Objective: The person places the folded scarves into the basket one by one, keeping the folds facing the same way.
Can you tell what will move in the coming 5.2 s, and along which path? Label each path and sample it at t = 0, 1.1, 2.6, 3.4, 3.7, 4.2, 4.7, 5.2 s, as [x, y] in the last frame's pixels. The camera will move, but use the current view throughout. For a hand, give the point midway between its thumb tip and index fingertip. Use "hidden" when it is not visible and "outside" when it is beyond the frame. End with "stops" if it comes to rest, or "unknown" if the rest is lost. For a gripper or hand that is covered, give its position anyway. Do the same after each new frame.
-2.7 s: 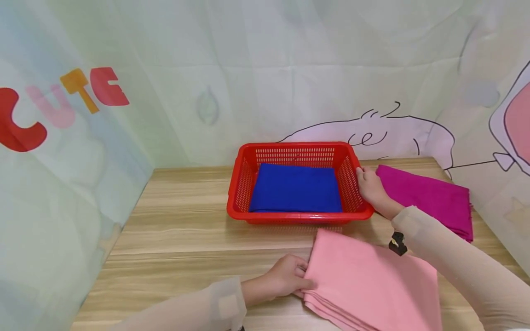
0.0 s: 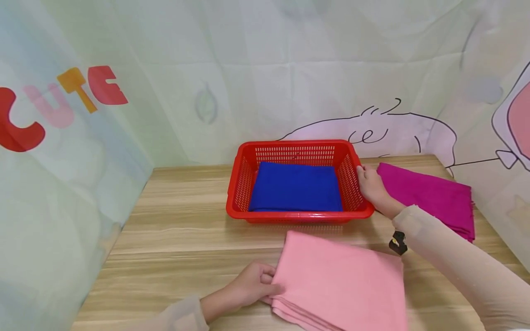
folded light pink scarf: [340, 284] [329, 287] [324, 293] stops
left hand: [275, 283] [264, 293] [259, 308] [259, 309] [260, 309] [260, 308] [260, 295] [262, 280]
right hand: [345, 168] [345, 168] [345, 167] [345, 167] [352, 167] [368, 176] [367, 193] [366, 207]

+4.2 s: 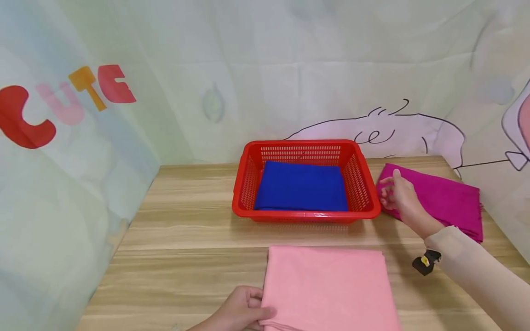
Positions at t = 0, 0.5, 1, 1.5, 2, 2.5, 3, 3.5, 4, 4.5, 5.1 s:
left hand: [265, 307] [265, 293] [268, 279] [269, 273] stops
right hand: [374, 176] [373, 193] [372, 207] [369, 231] [366, 245] [364, 258] [370, 266] [369, 268] [362, 273] stops

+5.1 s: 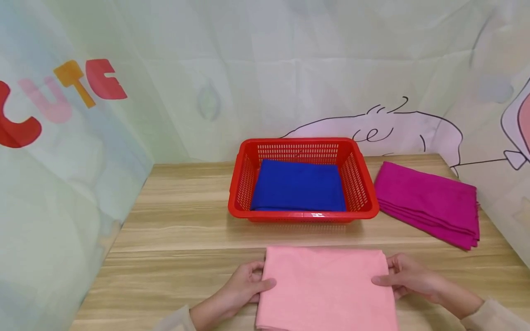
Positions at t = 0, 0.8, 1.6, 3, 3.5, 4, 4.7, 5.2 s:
folded light pink scarf: [325, 291] [327, 291] [325, 290] [324, 286] [325, 280] [325, 269] [322, 253] [320, 241]
left hand: [265, 273] [263, 273] [261, 273] [256, 267] [256, 262] [255, 250] [252, 235] [250, 224]

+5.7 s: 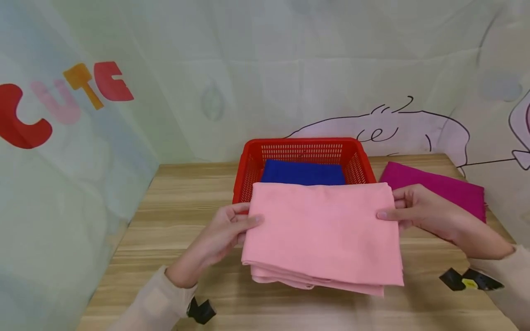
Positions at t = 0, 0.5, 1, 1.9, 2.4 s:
folded light pink scarf: [321, 230] [321, 221] [319, 209] [316, 194] [314, 184]
left hand: [254, 212] [254, 203] [252, 193] [252, 179] [252, 171]
right hand: [363, 209] [363, 200] [361, 189] [355, 175] [350, 167]

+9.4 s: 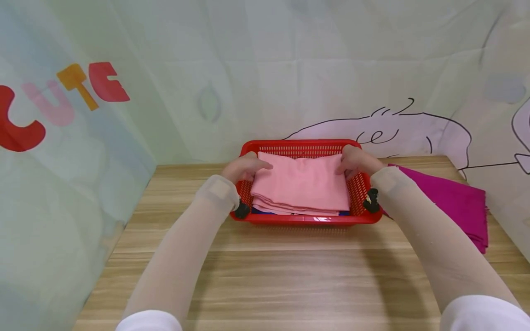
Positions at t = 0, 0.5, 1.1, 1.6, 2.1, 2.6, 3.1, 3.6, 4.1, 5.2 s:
left hand: [255, 164] [256, 161] [260, 159] [262, 160] [254, 154] [246, 150] [237, 150] [229, 142] [228, 146] [227, 160]
right hand: [326, 167] [330, 165] [328, 161] [330, 156] [340, 150] [360, 153] [374, 162] [377, 176] [377, 189] [378, 204]

